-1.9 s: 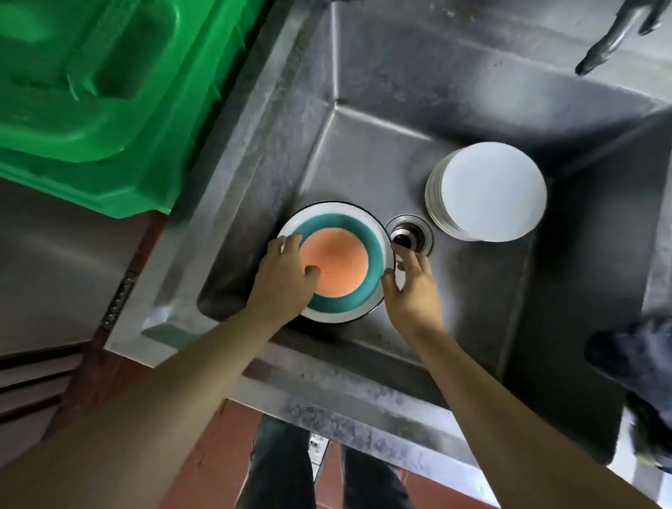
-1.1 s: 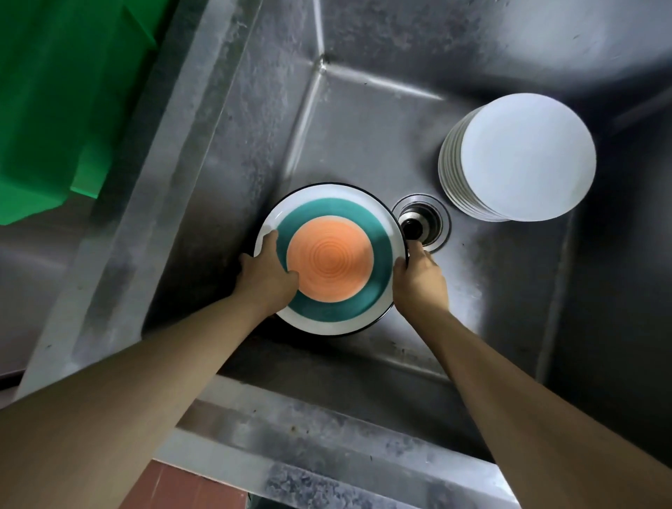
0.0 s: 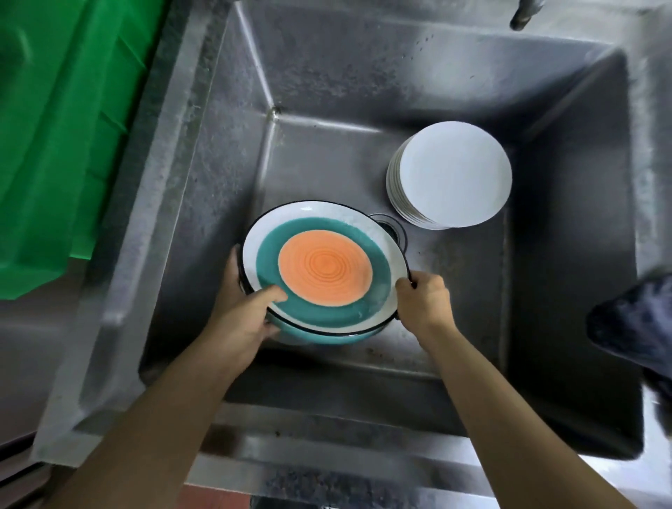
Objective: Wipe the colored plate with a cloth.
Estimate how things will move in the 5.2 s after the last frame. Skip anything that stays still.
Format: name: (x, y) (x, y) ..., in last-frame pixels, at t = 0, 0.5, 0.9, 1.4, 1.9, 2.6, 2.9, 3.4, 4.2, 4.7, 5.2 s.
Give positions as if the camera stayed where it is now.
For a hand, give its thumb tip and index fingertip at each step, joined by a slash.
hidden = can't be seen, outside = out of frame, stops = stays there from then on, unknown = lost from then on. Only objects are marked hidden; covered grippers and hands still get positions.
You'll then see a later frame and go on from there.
teal and orange plate: (324, 270) (356, 249) (354, 271) (373, 261) (427, 284) (545, 301) (604, 313) outside outside outside outside
gray and yellow cloth: (635, 327) (635, 327) (635, 327) (635, 327) (635, 327) (635, 327) (664, 299) (581, 247) (512, 199) (497, 220) (486, 179)
left hand: (282, 293)/(261, 242) (309, 241)/(306, 201) (308, 261)/(310, 236) (363, 248)/(363, 222) (349, 301)/(363, 263) (418, 318)/(444, 283) (442, 326)/(477, 297) (478, 353)/(526, 320) (553, 459)/(648, 384) (532, 424)/(571, 312) (502, 384)/(526, 252)
right hand: (409, 287)/(402, 302) (428, 288)/(418, 301) (427, 299)/(417, 310) (389, 338)/(387, 340) (490, 327)/(484, 308) (614, 343)/outside outside (632, 290)/(639, 244) (570, 278)/(603, 180) (536, 302)/(541, 194) (518, 258)/(551, 127)

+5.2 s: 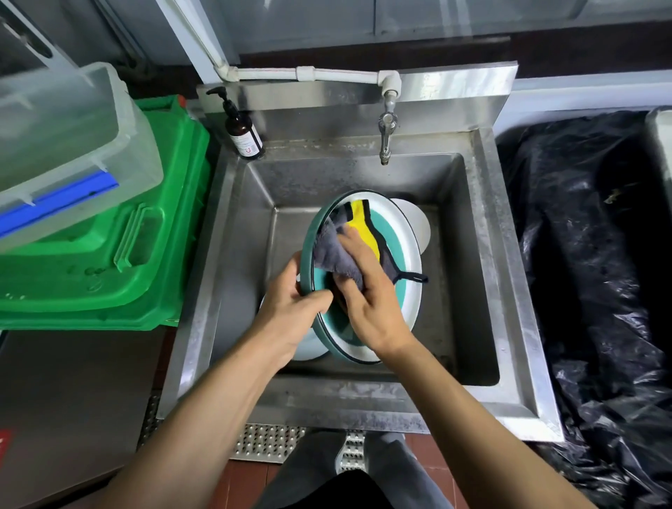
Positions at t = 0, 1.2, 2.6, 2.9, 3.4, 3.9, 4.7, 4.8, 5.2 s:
teal and orange plate: (361, 277) (335, 265) (369, 286) (371, 290) (365, 283) (357, 269) (344, 248) (347, 249) (361, 266)
gray and yellow cloth: (349, 245) (383, 301) (356, 242) (388, 242) (380, 246) (363, 250) (381, 298) (388, 288) (436, 205)
left hand: (326, 303)/(335, 268) (296, 289)/(299, 259) (331, 313)/(340, 276) (335, 315)/(346, 274) (330, 308)/(339, 266) (324, 297)/(330, 261) (305, 280)/(308, 246) (309, 282)/(313, 248) (312, 296)/(319, 266)
right hand: (342, 271)/(336, 234) (400, 319)/(374, 302) (342, 267)/(349, 232) (371, 254)/(384, 218) (357, 265)/(374, 226) (350, 275)/(364, 232) (393, 315)/(382, 318) (399, 302)/(390, 297) (442, 220)/(436, 199)

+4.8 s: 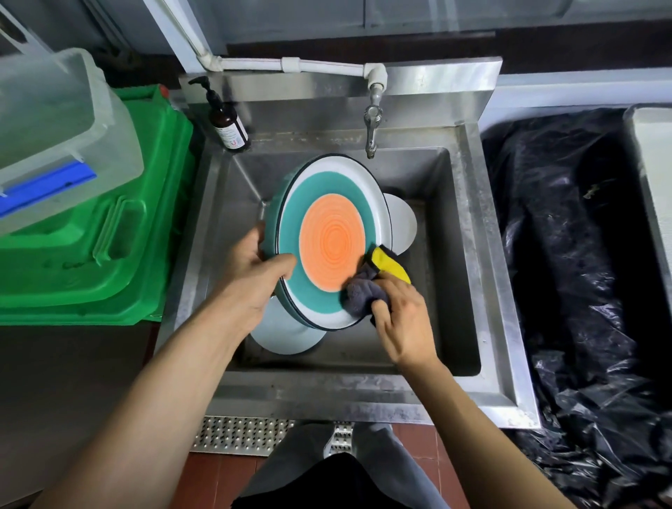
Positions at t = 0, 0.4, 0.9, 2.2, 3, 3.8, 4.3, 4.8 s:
teal and orange plate: (330, 242) (343, 258) (351, 279) (325, 244) (320, 263) (319, 257) (321, 245) (319, 262)
gray and yellow cloth: (372, 281) (418, 199) (386, 204) (402, 189) (361, 187) (370, 187) (393, 172) (391, 201)
left hand: (291, 275)/(296, 241) (294, 289)/(302, 259) (288, 306)/(310, 260) (270, 177)/(262, 209) (294, 189)/(275, 211) (295, 187)/(277, 191) (272, 173)/(240, 216) (270, 201)/(240, 231)
right hand: (383, 295)/(374, 290) (424, 214)/(419, 192) (380, 206)/(383, 191) (401, 188)/(401, 176) (361, 192)/(367, 161) (363, 194)/(370, 165) (388, 174)/(393, 153) (384, 200)/(385, 183)

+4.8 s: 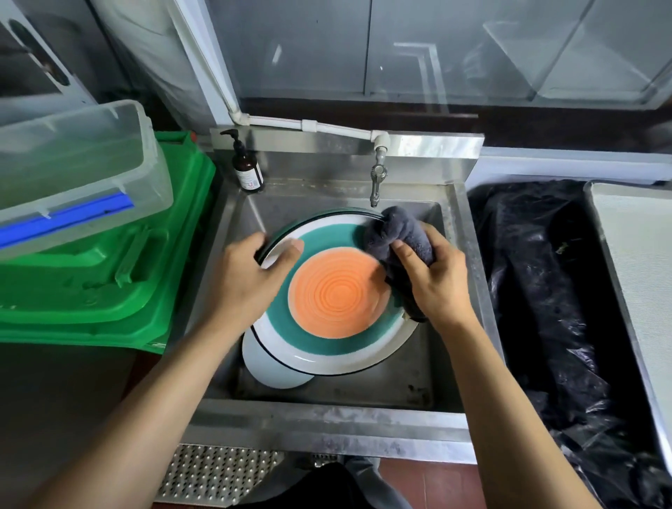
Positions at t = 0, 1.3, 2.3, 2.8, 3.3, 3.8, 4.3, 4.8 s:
teal and orange plate: (338, 292) (325, 298) (337, 266) (312, 264) (325, 267) (343, 282) (343, 299) (339, 277)
gray and yellow cloth: (400, 245) (379, 235) (412, 239) (344, 267) (388, 271) (379, 233) (367, 219) (360, 235)
left hand: (302, 239)/(274, 262) (336, 217)/(314, 212) (271, 210)/(260, 245) (315, 222)/(313, 243) (300, 261)/(302, 254) (327, 295)/(333, 282) (337, 301)/(338, 288) (326, 279)/(330, 268)
right hand: (394, 244)/(395, 230) (376, 239)/(377, 222) (406, 239)/(409, 225) (353, 291)/(359, 250) (400, 263)/(396, 256) (358, 249)/(366, 216) (359, 232)/(363, 203) (357, 252)/(351, 228)

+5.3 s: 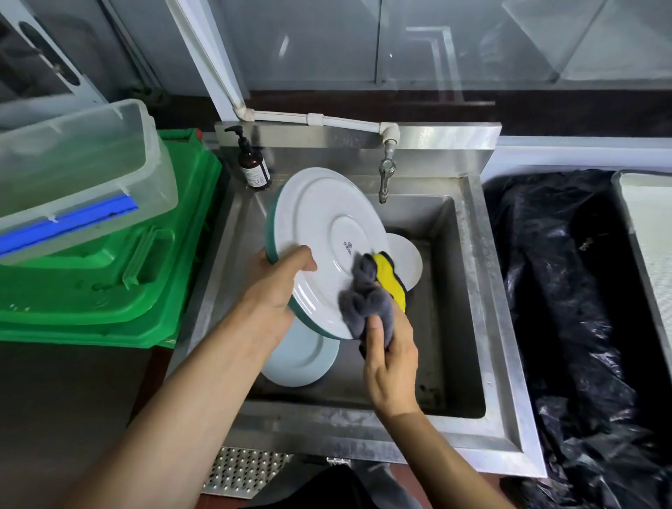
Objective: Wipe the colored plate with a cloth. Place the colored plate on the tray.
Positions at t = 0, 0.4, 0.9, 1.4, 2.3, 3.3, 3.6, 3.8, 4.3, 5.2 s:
teal and orange plate: (330, 252) (349, 252) (352, 271) (345, 296) (348, 246) (336, 257) (346, 278) (355, 276) (384, 262) (448, 265)
gray and yellow cloth: (374, 294) (389, 250) (388, 234) (352, 214) (402, 276) (364, 220) (356, 219) (390, 232) (421, 339) (543, 344)
left hand: (316, 268)/(316, 250) (343, 289)/(346, 274) (348, 301)/(349, 287) (345, 305)/(350, 283) (327, 274)/(331, 246) (332, 283)/(333, 260) (336, 294)/(342, 270) (338, 300)/(343, 274) (365, 283)/(361, 261) (424, 314)/(434, 291)
right hand: (377, 309)/(377, 281) (383, 258)/(389, 237) (373, 245)/(383, 216) (344, 233)/(341, 194) (414, 263)/(407, 254) (363, 220)/(368, 183) (346, 227)/(348, 189) (400, 221)/(397, 207) (458, 303)/(450, 317) (508, 258)/(486, 268)

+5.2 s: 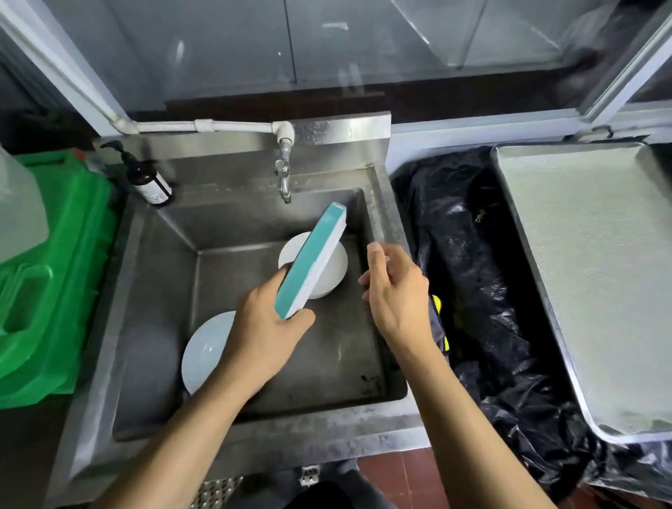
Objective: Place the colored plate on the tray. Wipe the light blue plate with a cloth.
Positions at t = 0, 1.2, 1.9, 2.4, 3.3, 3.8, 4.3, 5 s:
teal and orange plate: (312, 259) (364, 287) (561, 320) (662, 332) (656, 335) (661, 339) (661, 339) hidden
left hand: (305, 311)/(308, 287) (291, 267)/(290, 244) (515, 291)/(501, 277) (630, 309)/(614, 306) (636, 328)/(609, 334) (609, 321)/(623, 312) (482, 306)/(500, 291) (214, 356)/(232, 341)
right hand: (375, 242)/(364, 254) (448, 298)/(451, 335) outside/(663, 327) outside outside (670, 326)/(663, 310) (537, 287)/(526, 270) (302, 324)/(293, 311)

